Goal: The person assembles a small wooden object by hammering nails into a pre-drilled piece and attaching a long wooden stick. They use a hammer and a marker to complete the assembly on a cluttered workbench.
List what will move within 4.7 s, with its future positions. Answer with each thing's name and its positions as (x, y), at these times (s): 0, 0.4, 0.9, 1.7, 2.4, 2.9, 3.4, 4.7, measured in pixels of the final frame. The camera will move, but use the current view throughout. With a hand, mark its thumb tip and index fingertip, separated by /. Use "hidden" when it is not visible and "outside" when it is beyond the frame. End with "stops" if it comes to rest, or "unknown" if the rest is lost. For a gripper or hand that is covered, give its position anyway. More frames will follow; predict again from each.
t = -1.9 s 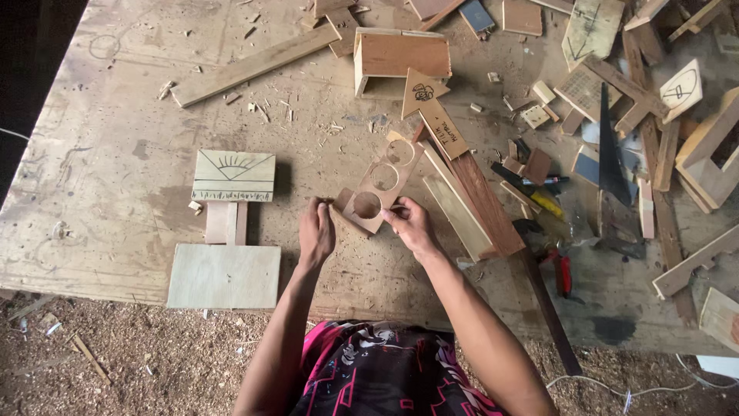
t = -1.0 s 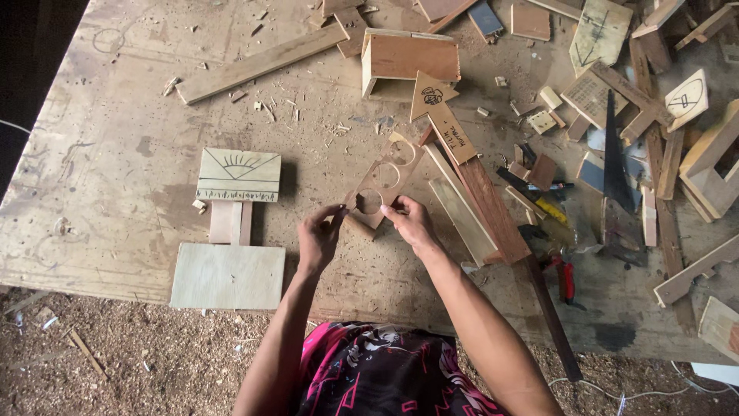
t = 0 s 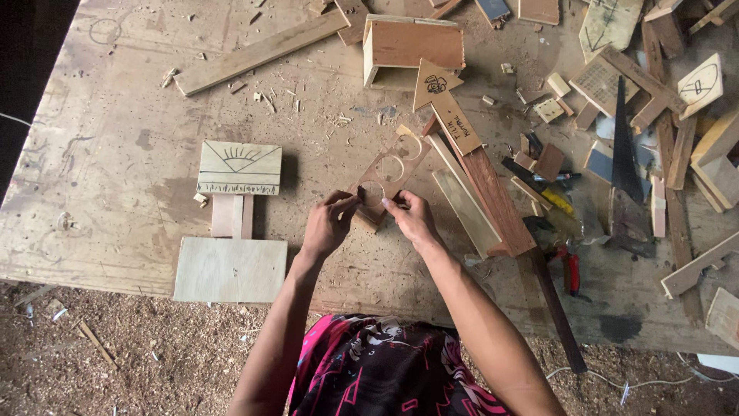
claw hammer with dark wooden handle: (546, 280) (546, 280) (546, 280) (546, 280) (555, 252) (506, 196) (400, 216) (394, 220)
left hand: (356, 206)/(360, 198) (356, 204)/(358, 196) (358, 207)/(361, 199) (354, 208)/(360, 200) (354, 204)/(358, 196) (353, 205)/(360, 198) (351, 204)/(356, 194) (380, 212)/(336, 180)
right hand: (382, 200)/(387, 202) (383, 198)/(387, 197) (385, 200)/(385, 199) (496, 215)/(493, 219) (539, 253)/(556, 240) (496, 199)/(507, 200) (401, 225)/(406, 218) (398, 226)/(408, 223)

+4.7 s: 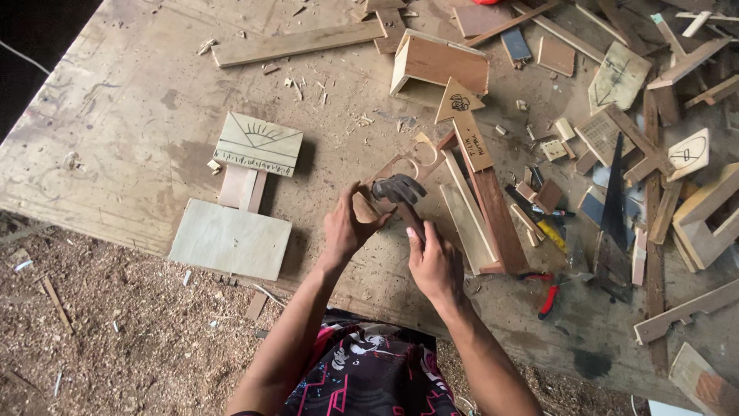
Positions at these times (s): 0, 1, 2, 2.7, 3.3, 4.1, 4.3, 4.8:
claw hammer with dark wooden handle: (412, 222) (448, 227) (428, 232) (431, 220) (444, 218) (445, 206) (411, 219) (413, 219)
right hand: (409, 231)/(418, 231) (435, 234)/(440, 232) (417, 230)/(421, 229) (423, 225)/(432, 228) (432, 227)/(436, 232) (434, 223)/(434, 230) (408, 229)/(414, 237) (410, 225)/(417, 224)

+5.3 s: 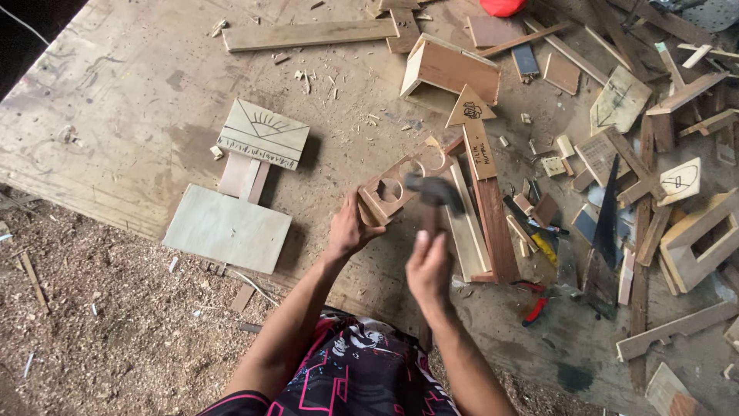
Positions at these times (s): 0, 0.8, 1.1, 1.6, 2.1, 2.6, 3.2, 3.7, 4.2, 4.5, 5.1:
wooden holder with three round holes: (401, 178) (402, 182) (400, 174) (404, 169) (404, 175) (395, 182) (395, 182) (395, 182) (397, 177) (380, 180) (384, 180)
claw hammer with dark wooden handle: (431, 226) (440, 220) (406, 232) (402, 226) (404, 229) (424, 244) (430, 243) (444, 246) (420, 248) stops
left hand: (384, 230)/(355, 184) (386, 234)/(355, 186) (386, 229)/(357, 187) (386, 230)/(353, 188) (386, 232)/(355, 188) (325, 226)/(328, 214) (372, 235)/(382, 222) (360, 265)/(363, 261) (360, 187)/(359, 184) (357, 204)/(355, 206) (361, 200)/(360, 198)
right hand: (418, 231)/(424, 235) (430, 231)/(432, 238) (408, 237)/(419, 234) (401, 239)/(411, 239) (401, 240)/(413, 236) (416, 250)/(422, 259) (413, 244)/(414, 250) (434, 247)/(438, 257) (413, 255)/(418, 257) stops

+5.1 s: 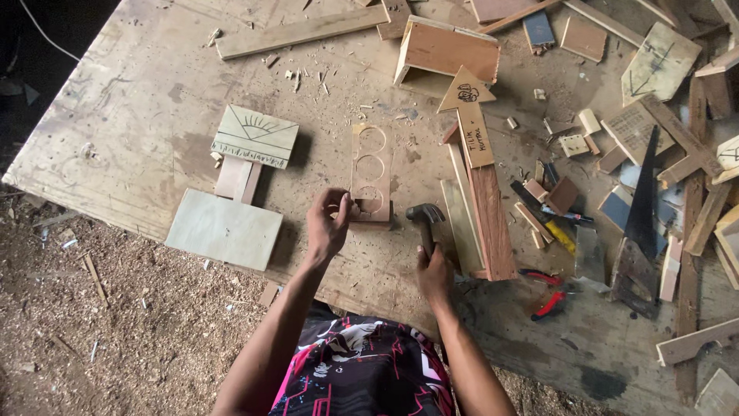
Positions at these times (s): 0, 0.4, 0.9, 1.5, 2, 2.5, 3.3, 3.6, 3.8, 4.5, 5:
left hand: (346, 196)/(347, 194) (354, 203)/(355, 201) (367, 211)/(364, 205) (372, 218)/(372, 212) (366, 206)/(370, 197) (361, 199)/(363, 187) (366, 186)/(370, 180) (368, 215)/(375, 208) (369, 230)/(376, 219) (357, 214)/(360, 201) (368, 219)/(373, 211)

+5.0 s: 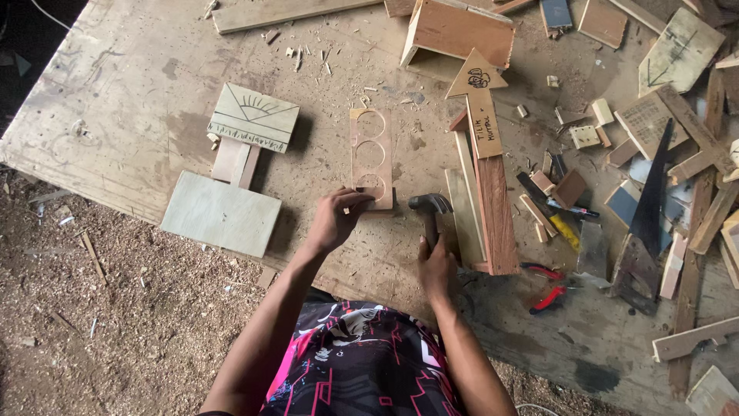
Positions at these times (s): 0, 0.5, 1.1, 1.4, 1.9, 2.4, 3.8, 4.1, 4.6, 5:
claw hammer with dark wooden handle: (431, 232) (429, 233) (429, 233) (430, 233) (431, 233) (431, 232) (435, 229) (429, 235) (420, 237) (417, 237)

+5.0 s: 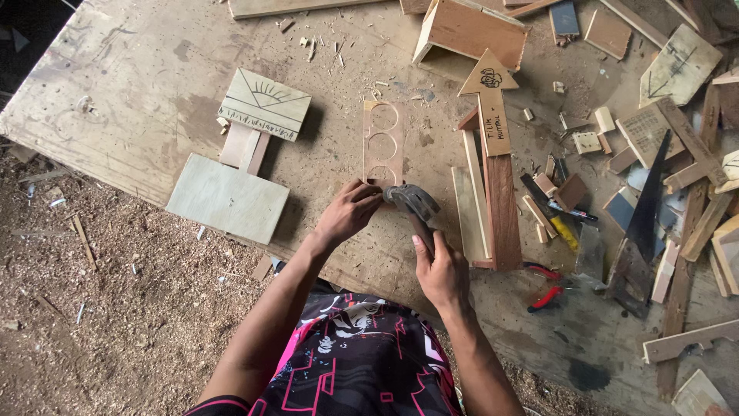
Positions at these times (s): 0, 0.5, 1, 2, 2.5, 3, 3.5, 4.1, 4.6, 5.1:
left hand: (377, 207)/(384, 196) (375, 207)/(382, 197) (379, 208)/(385, 198) (383, 210)/(380, 194) (380, 205)/(379, 193) (382, 211)/(378, 195) (382, 210)/(361, 172) stops

